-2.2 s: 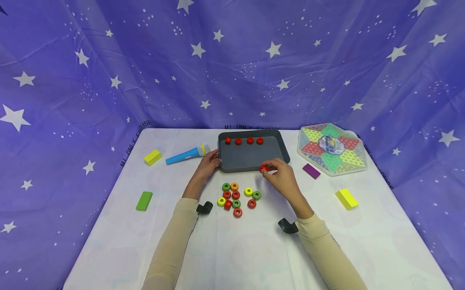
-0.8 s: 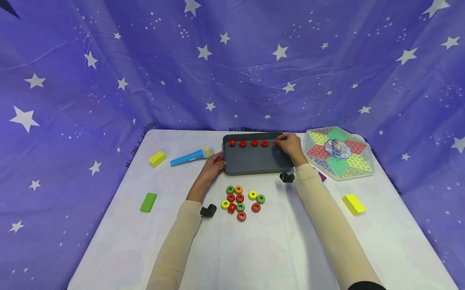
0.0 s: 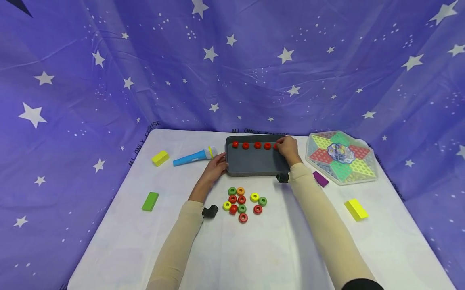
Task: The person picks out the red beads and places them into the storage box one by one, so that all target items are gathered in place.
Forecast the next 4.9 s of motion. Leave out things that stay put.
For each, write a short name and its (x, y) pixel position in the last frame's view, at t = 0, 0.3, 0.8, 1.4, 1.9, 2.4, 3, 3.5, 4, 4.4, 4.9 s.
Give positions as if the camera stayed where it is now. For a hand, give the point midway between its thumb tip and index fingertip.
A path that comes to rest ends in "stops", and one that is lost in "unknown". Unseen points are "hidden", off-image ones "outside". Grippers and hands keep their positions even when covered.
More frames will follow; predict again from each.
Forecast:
right hand: (281, 144) (281, 143) (282, 140) (277, 146) (278, 162) (277, 189) (266, 208) (260, 209) stops

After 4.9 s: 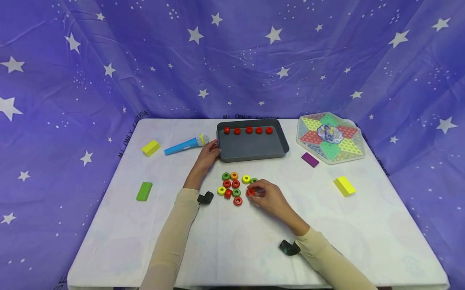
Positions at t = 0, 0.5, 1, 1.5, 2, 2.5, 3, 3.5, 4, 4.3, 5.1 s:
red ring bead: (251, 193) (258, 182) (259, 156) (248, 142) (233, 134) (227, 132) (229, 134) stops
right hand: (250, 195) (258, 183) (259, 157) (247, 143) (232, 134) (227, 134) (229, 136) (230, 136) (233, 133) (236, 130) (238, 151)

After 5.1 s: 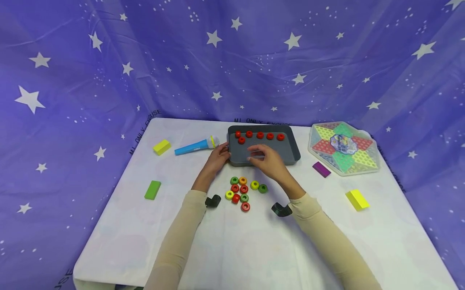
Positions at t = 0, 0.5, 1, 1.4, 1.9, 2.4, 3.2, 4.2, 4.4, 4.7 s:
red ring bead: (244, 189) (244, 189) (244, 189) (244, 188) (245, 188) (246, 187) (260, 165) (262, 134) (259, 132) (254, 134)
right hand: (250, 155) (250, 180) (243, 189) (241, 190) (241, 191) (243, 191) (259, 167) (261, 134) (257, 133) (253, 134)

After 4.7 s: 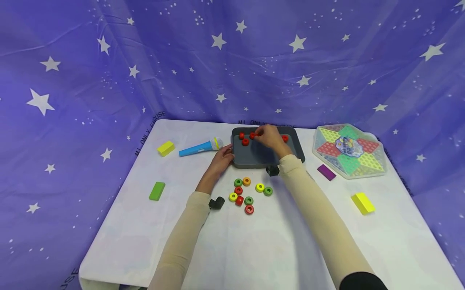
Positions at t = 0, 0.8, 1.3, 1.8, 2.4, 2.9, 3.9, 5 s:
red ring bead: (238, 190) (238, 190) (238, 190) (238, 190) (238, 190) (238, 190) (238, 191) (252, 167)
right hand: (257, 136) (257, 141) (257, 138) (251, 131) (246, 146) (244, 173) (235, 195) (252, 170)

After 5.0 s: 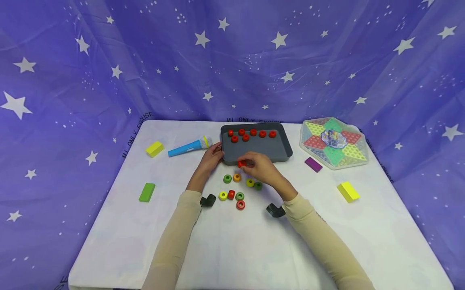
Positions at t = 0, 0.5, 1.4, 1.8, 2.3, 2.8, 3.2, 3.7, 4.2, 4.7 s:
red ring bead: (241, 164) (255, 147) (255, 134) (254, 137) stops
right hand: (241, 166) (254, 148) (254, 135) (254, 137) (255, 139) (256, 138) (256, 137) (256, 134) (251, 140) (237, 170)

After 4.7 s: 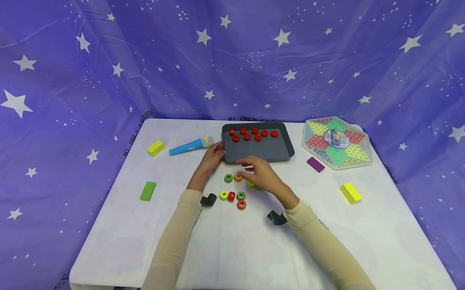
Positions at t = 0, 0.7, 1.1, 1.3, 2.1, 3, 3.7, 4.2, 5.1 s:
red ring bead: (231, 197) (231, 197) (232, 196) (232, 195) (234, 192) (256, 165) (272, 139) (272, 133) (270, 138)
right hand: (238, 170) (229, 196) (230, 200) (230, 200) (232, 197) (255, 167) (272, 139) (274, 132) (272, 138)

